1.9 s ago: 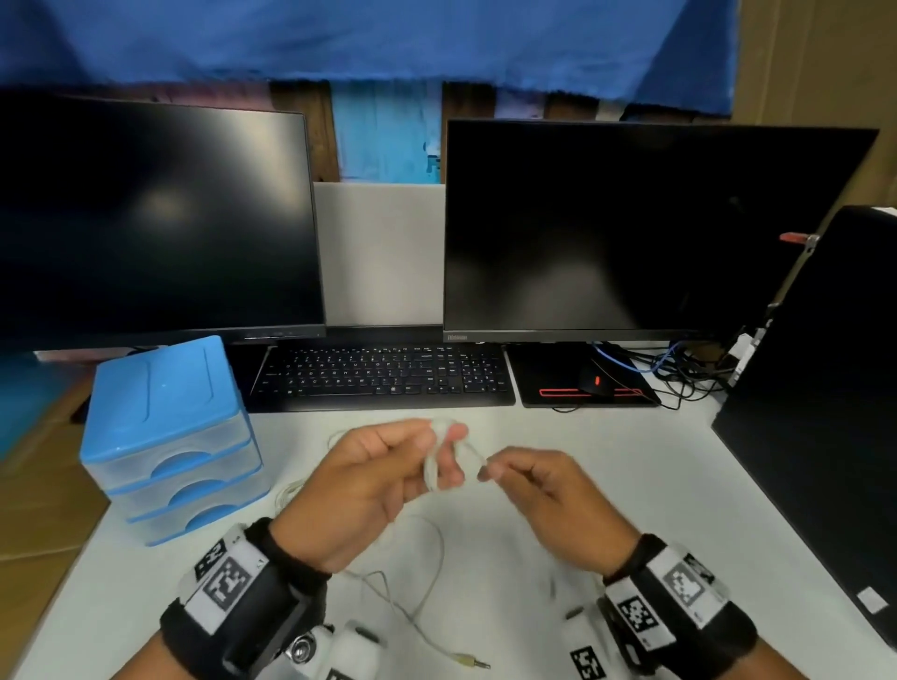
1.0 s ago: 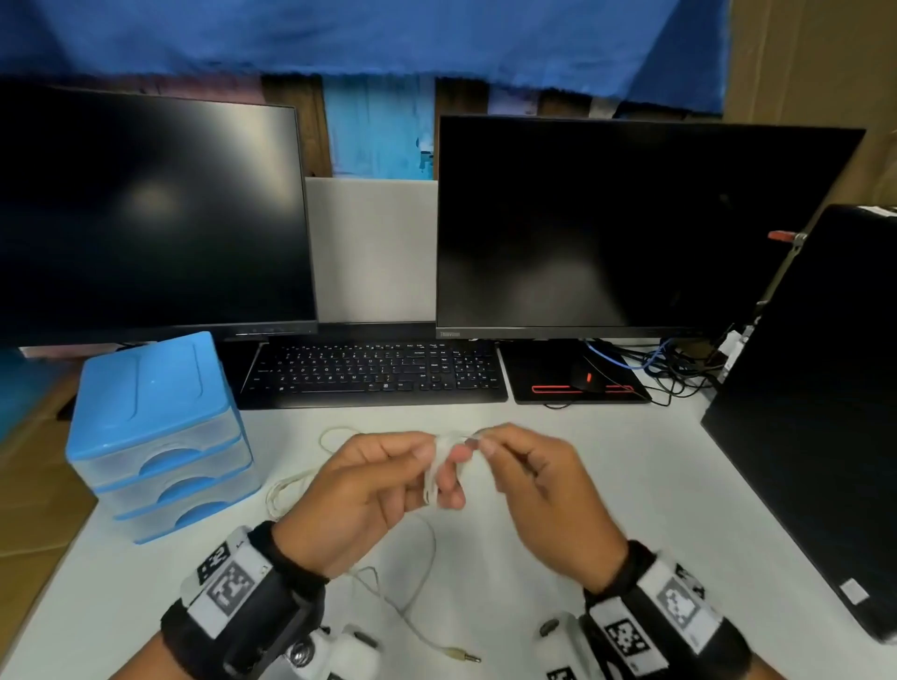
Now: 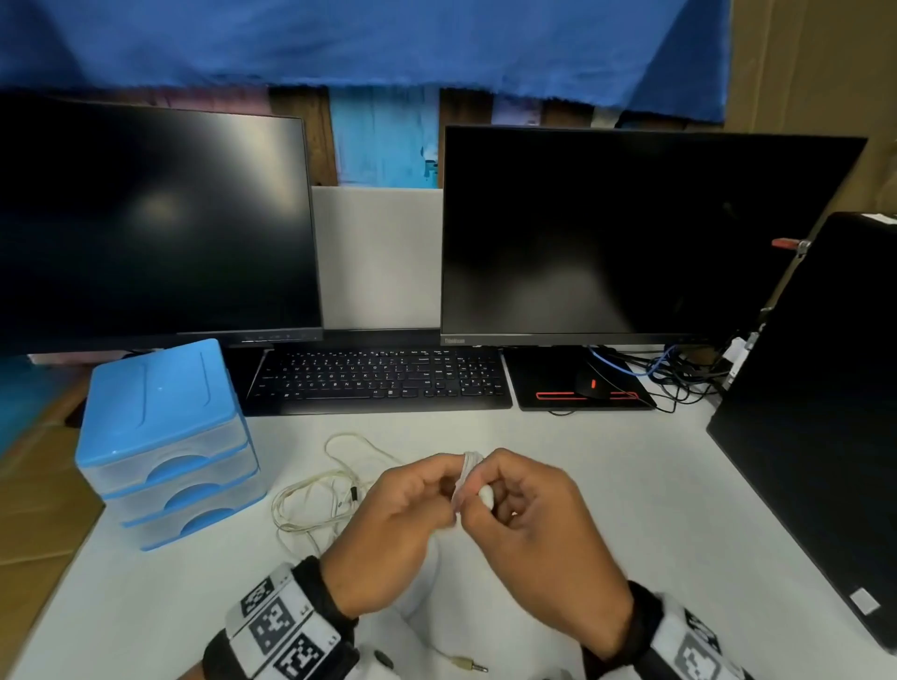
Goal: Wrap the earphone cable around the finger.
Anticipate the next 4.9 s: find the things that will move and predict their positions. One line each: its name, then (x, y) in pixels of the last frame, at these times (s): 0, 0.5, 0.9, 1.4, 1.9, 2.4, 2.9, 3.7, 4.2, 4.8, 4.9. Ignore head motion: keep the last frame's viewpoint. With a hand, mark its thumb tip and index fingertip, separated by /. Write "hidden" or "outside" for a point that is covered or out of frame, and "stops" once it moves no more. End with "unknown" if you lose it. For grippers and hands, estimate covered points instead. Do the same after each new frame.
white earphones: (469, 477) (450, 477) (456, 480) (450, 476) (460, 482) (459, 480) (463, 479) (467, 480) (465, 491) (458, 503) (457, 500)
left hand: (455, 509)/(496, 483) (468, 493)/(485, 494) (470, 492)/(490, 479) (453, 497)/(465, 498) (465, 489)/(481, 493) (456, 475)/(436, 465) (442, 462)/(442, 464) (470, 505)/(465, 467) (461, 489)/(471, 490) (458, 502)/(469, 521) (457, 498)/(459, 527)
right hand: (463, 500)/(463, 516) (478, 489)/(453, 452) (478, 496)/(463, 482) (459, 493)/(463, 489) (467, 482)/(460, 485) (471, 476)/(464, 480) (472, 475)/(467, 476) (477, 475)/(468, 478) (472, 486)/(467, 490) (463, 492)/(460, 503) (465, 489)/(455, 495)

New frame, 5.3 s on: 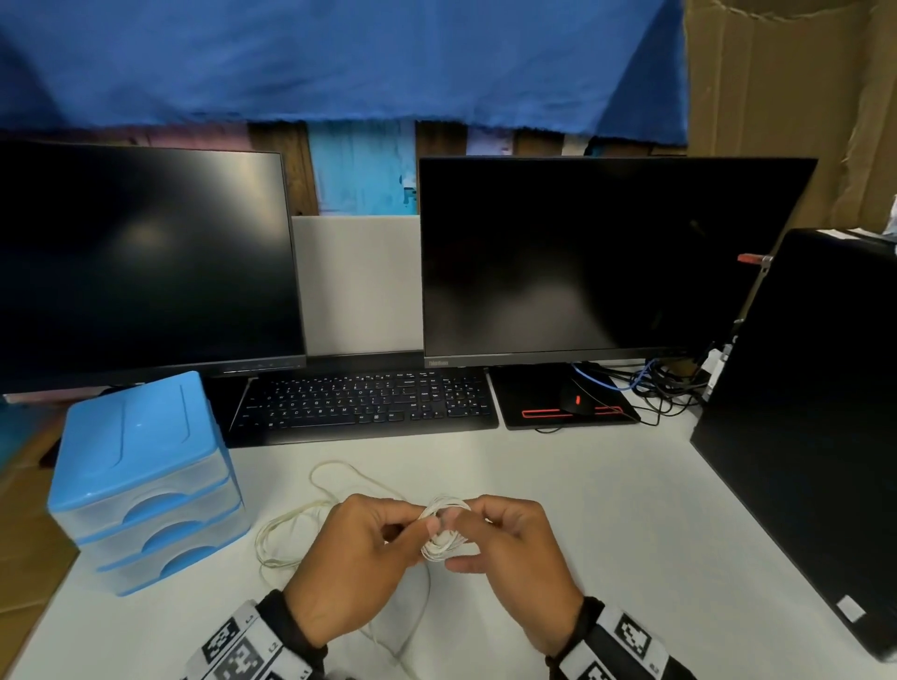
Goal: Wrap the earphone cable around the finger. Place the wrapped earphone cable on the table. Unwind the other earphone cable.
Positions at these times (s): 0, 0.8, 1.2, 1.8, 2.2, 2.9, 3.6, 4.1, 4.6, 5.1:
white earphones: (444, 527) (446, 525) (433, 524) (451, 531) (452, 499) (472, 483) stops
white earphones: (290, 530) (290, 530) (290, 530) (290, 530) (290, 530) (290, 530) (290, 530) (371, 539) (369, 544) (348, 474)
cream earphone cable: (299, 516) (299, 516) (299, 516) (299, 516) (299, 516) (299, 516) (299, 516) (373, 549) (367, 571) (341, 524)
left hand: (440, 518)/(457, 527) (446, 525)/(448, 521) (433, 514)/(444, 520) (444, 530)/(436, 525) (457, 488)/(439, 490) (470, 448)/(466, 455) (421, 595)/(417, 588) (361, 551)/(375, 540) (365, 531)/(376, 532) (354, 486)/(355, 470)
right hand: (450, 514)/(441, 537) (455, 514)/(449, 502) (431, 530)/(442, 521) (451, 503)/(463, 530) (457, 511)/(467, 504) (513, 497)/(503, 493) outside/(443, 674) (527, 539)/(530, 544) (405, 509)/(386, 521) (373, 459)/(379, 456)

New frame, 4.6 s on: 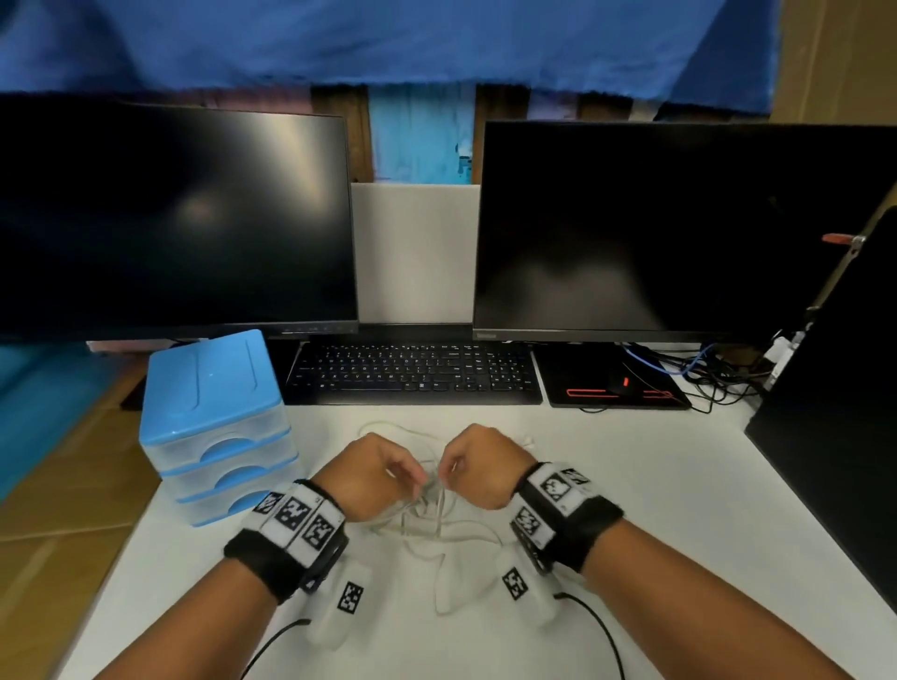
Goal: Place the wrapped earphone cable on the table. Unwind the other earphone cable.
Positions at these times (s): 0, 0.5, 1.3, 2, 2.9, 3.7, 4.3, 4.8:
white earphones: (428, 498) (414, 431) (393, 375) (358, 388) (421, 294) (456, 300) (461, 485) (558, 488)
cream earphone cable: (428, 522) (410, 474) (374, 460) (350, 520) (423, 526) (434, 527) stops
left hand: (416, 490)/(426, 491) (409, 445)/(411, 431) (403, 389)/(409, 378) (370, 299)/(392, 323) (362, 315)/(372, 338) (392, 301)/(391, 343) (461, 429)/(470, 441) (399, 465)/(412, 465)
right hand: (454, 472)/(436, 482) (428, 421)/(434, 419) (394, 377)/(386, 345) (405, 471)/(417, 465) (421, 294)/(431, 327) (501, 277)/(525, 308) (572, 480)/(566, 434) (540, 507)/(547, 512)

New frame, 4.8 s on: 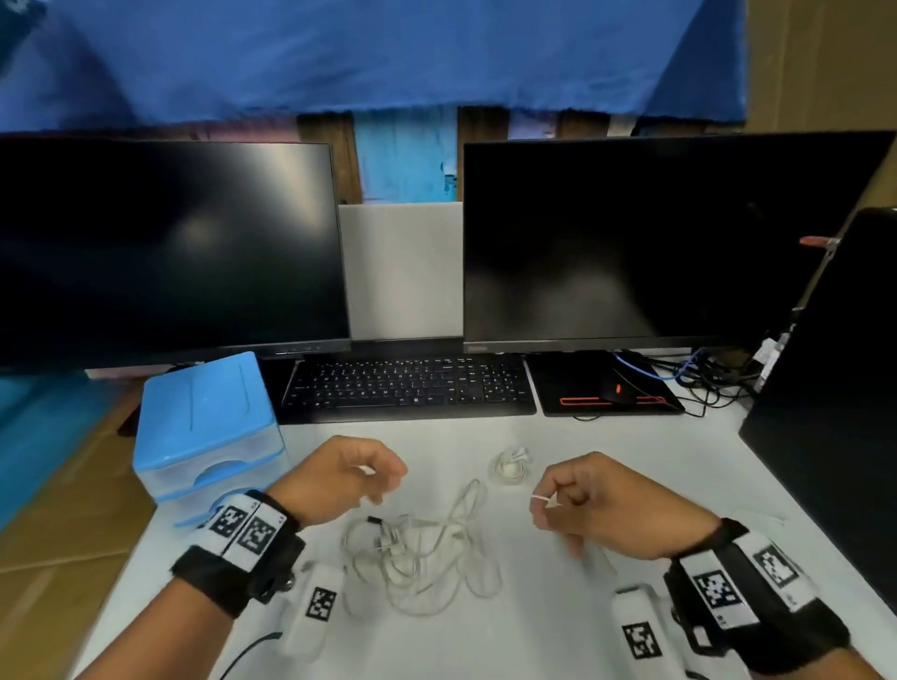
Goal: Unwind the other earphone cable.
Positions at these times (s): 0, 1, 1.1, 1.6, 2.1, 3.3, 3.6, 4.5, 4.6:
white earphones: (540, 499) (463, 520) (464, 519) (472, 512) (554, 414) (434, 409) (421, 421) (451, 348) (444, 358)
cream earphone cable: (421, 550) (380, 540) (380, 543) (414, 563) (377, 528) (396, 540) stops
left hand: (391, 481)/(403, 480) (306, 532)/(316, 531) (299, 520)/(340, 511) (455, 510)/(465, 504) (403, 459)/(406, 475) (427, 426)/(432, 436) (413, 405)/(414, 428) (384, 395)/(400, 422) (390, 386)/(409, 414)
right hand: (528, 518)/(536, 523) (504, 521)/(502, 524) (489, 523)/(493, 525) (505, 540)/(488, 512) (572, 414)/(574, 386) (425, 441)/(443, 413) (404, 432)/(416, 435) (541, 376)/(540, 371) (499, 468)/(493, 375)

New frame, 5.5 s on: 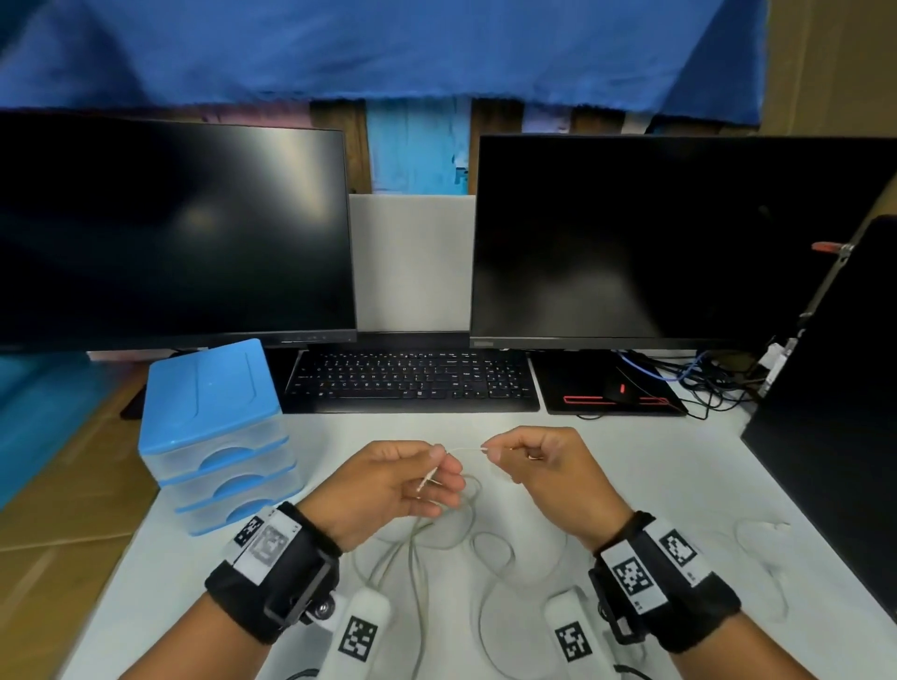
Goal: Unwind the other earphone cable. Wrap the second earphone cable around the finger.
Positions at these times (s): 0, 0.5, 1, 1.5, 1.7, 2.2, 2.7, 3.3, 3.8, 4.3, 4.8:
white earphones: (460, 451) (433, 525) (441, 496) (438, 467) (462, 482) (455, 461) (486, 488) (467, 490) (433, 448) (414, 420) (446, 453)
left hand: (442, 452)/(459, 473) (438, 443)/(457, 442) (431, 432)/(446, 432) (430, 422)/(445, 415) (458, 457)/(478, 458) (451, 447)/(471, 433) (482, 486)/(508, 483) (452, 487)/(477, 504) (424, 439)/(452, 434) (405, 418)/(431, 405) (440, 431)/(473, 444)
right hand: (490, 448)/(484, 453) (434, 550)/(440, 594) (470, 564)/(458, 577) (466, 562)/(452, 570) (474, 510)/(464, 526) (461, 521)/(461, 546) (509, 453)/(492, 460) (507, 446)/(491, 468) (441, 541)/(434, 570) (444, 564)/(441, 600) (486, 476)/(469, 495)

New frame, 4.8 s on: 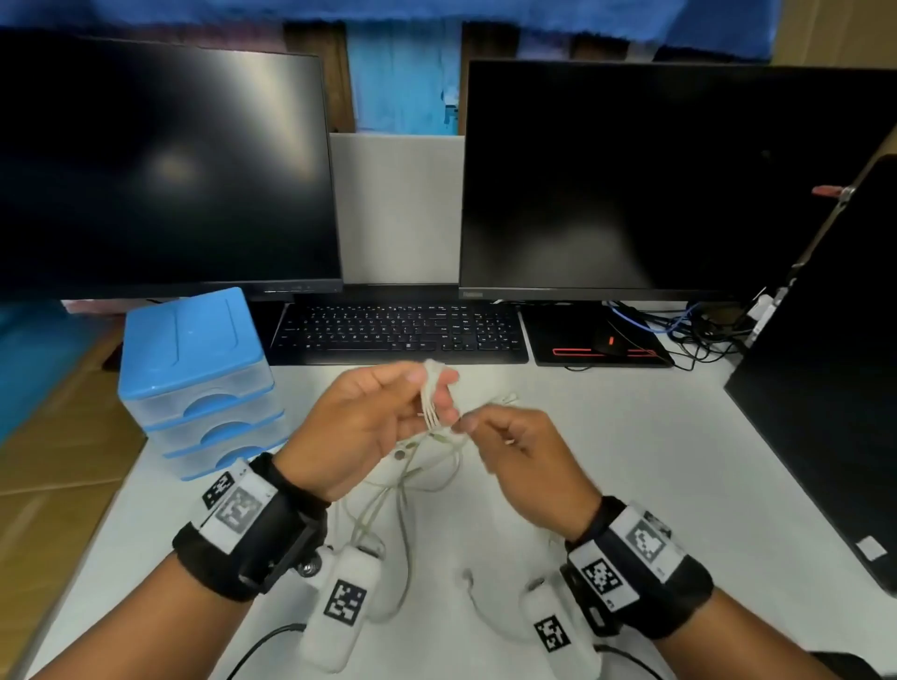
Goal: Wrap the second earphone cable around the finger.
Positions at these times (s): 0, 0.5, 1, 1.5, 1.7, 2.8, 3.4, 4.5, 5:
white earphones: (430, 395) (429, 399) (401, 379) (370, 347) (366, 345) (396, 348) (479, 418) (465, 409) (456, 438)
left hand: (424, 372)/(458, 385) (419, 386)/(432, 418) (405, 349)/(422, 393) (354, 315)/(381, 357) (349, 306)/(375, 349) (380, 333)/(419, 324) (463, 411)/(488, 435) (445, 427)/(487, 413) (464, 453)/(487, 438)
right hand: (471, 420)/(455, 437) (469, 410)/(461, 439) (554, 407)/(542, 403) (600, 388)/(572, 408) (603, 416)/(585, 421) (453, 451)/(447, 470) (504, 383)/(492, 395) (461, 422)/(451, 414) (461, 473)/(439, 398)

